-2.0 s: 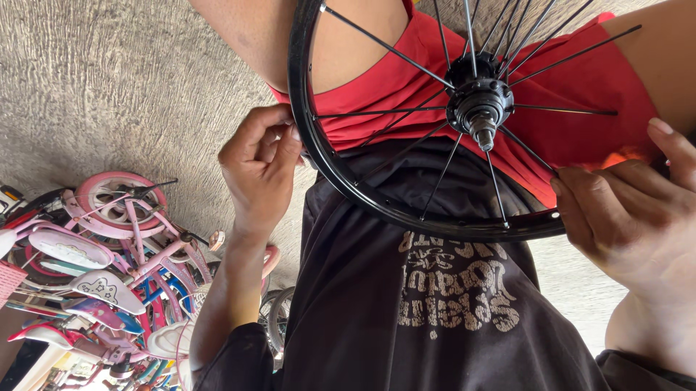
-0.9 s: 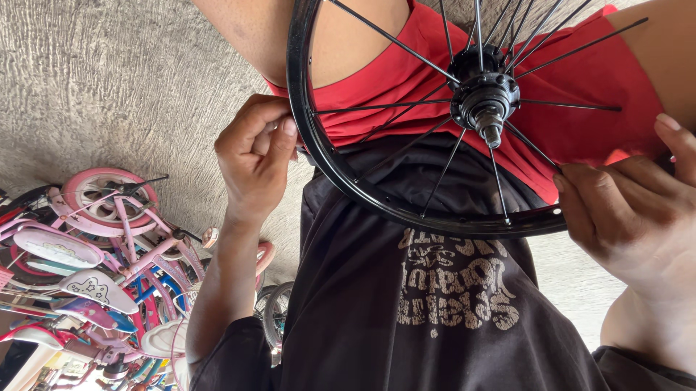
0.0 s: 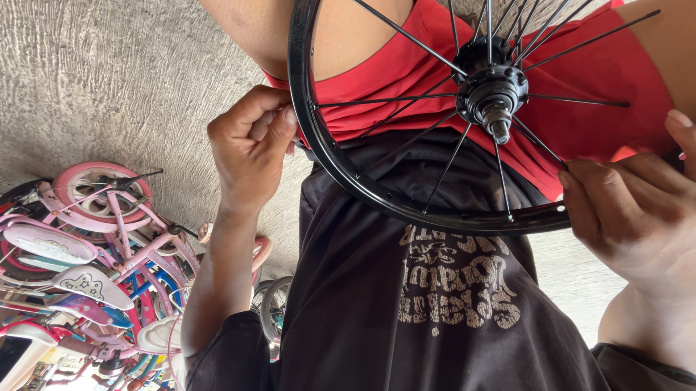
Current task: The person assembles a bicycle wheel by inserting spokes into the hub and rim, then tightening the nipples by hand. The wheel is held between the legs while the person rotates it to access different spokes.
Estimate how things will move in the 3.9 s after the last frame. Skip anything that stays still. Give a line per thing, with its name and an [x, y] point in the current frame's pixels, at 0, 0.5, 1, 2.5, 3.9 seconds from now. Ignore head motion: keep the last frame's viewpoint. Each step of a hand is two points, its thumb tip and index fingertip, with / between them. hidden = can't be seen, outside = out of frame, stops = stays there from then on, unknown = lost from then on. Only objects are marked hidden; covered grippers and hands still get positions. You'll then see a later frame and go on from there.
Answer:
left hand: [297, 109]/[301, 105] [297, 110]/[303, 104] [300, 114]/[302, 104] [352, 193]/[353, 184] [569, 211]/[586, 187]
right hand: [572, 171]/[578, 174] [573, 172]/[580, 175] [575, 171]/[582, 177] [578, 173]/[580, 179] [573, 197]/[593, 186]

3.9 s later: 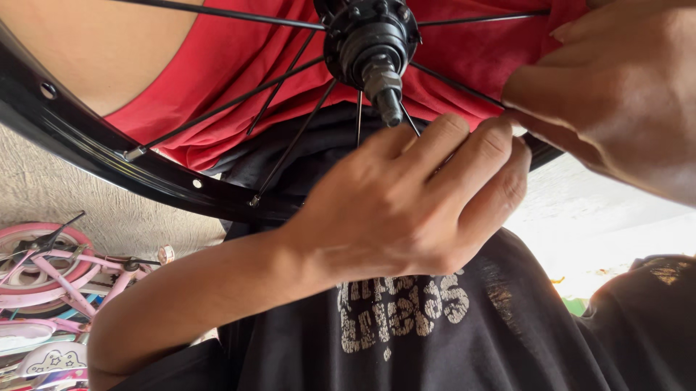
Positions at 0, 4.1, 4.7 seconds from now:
black spoked bicycle wheel: [368, 33] [239, 23] [264, 13]
left hand: [497, 166]/[508, 133] [495, 152]/[431, 71] [534, 117]/[523, 40]
right hand: [503, 125]/[522, 108] outside [545, 68]/[577, 73]

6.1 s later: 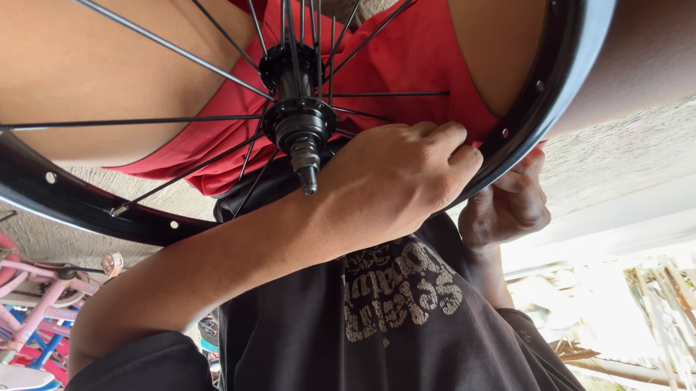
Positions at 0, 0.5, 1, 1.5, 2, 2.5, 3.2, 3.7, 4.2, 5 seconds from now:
left hand: [445, 182]/[459, 160] [443, 177]/[459, 157] [450, 173]/[457, 161] [457, 175]/[457, 163] [453, 176]/[454, 167] [461, 184]/[462, 167] [458, 180]/[468, 162] [464, 178]/[472, 161] [471, 180]/[476, 162] [467, 179]/[463, 163]
right hand: [467, 166]/[478, 164] [467, 167]/[472, 170] [478, 182]/[481, 174] [485, 180]/[479, 177] [483, 175]/[477, 173] [465, 190]/[476, 179] [469, 191]/[481, 169] [470, 192]/[481, 174] [474, 189]/[477, 172] [474, 181]/[480, 177]

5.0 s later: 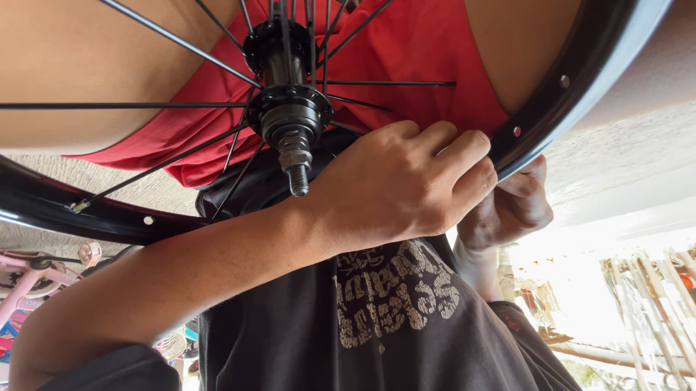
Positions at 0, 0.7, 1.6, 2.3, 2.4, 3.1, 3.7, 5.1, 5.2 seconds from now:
left hand: [468, 176]/[465, 158] [471, 171]/[474, 151] [471, 171]/[476, 149] [473, 176]/[476, 160] [478, 173]/[476, 157] [479, 170]/[475, 155] [480, 173]/[481, 155] stops
right hand: [474, 177]/[480, 173] [473, 176]/[486, 167] [466, 187]/[488, 163] [462, 183]/[486, 162] [461, 181]/[486, 163] [468, 188]/[487, 160] [470, 187]/[493, 155] stops

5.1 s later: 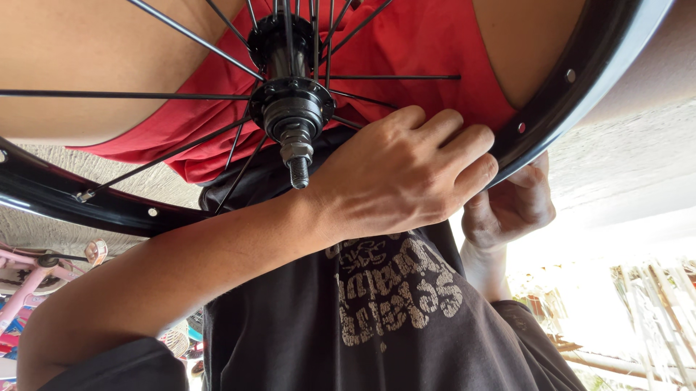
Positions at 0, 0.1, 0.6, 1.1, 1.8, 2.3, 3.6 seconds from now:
black spoked bicycle wheel: [289, 79] [289, 79] [289, 80] [287, 80] [275, 71] [256, 61] [268, 68]
left hand: [474, 171]/[471, 152] [474, 169]/[474, 149] [472, 171]/[471, 150] [470, 169]/[469, 150] [320, 48]/[301, 58] [301, 70]/[297, 75] [483, 71]/[504, 12]
right hand: [467, 190]/[486, 160] [467, 189]/[487, 158] [468, 189]/[486, 158] [469, 180]/[489, 155] [623, 93]/[601, 88] [618, 104]/[615, 89] [650, 121]/[633, 105]

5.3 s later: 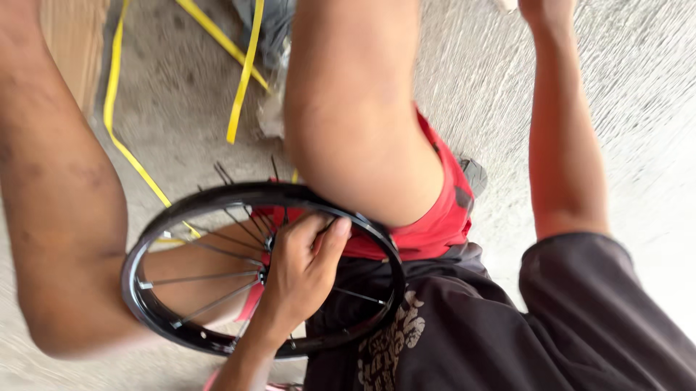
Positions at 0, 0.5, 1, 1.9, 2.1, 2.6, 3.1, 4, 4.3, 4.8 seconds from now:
black spoked bicycle wheel: [266, 269] [270, 268] [265, 268] [275, 265] [278, 262] [269, 273] [297, 256] stops
left hand: [345, 219]/[340, 232] [323, 225]/[326, 233] [345, 233]/[342, 219] [364, 217]/[342, 198] [377, 223]/[353, 201] [383, 260]/[352, 224] [401, 255]/[364, 218] [397, 240]/[369, 210] [395, 234]/[374, 217] [390, 240]/[368, 223]

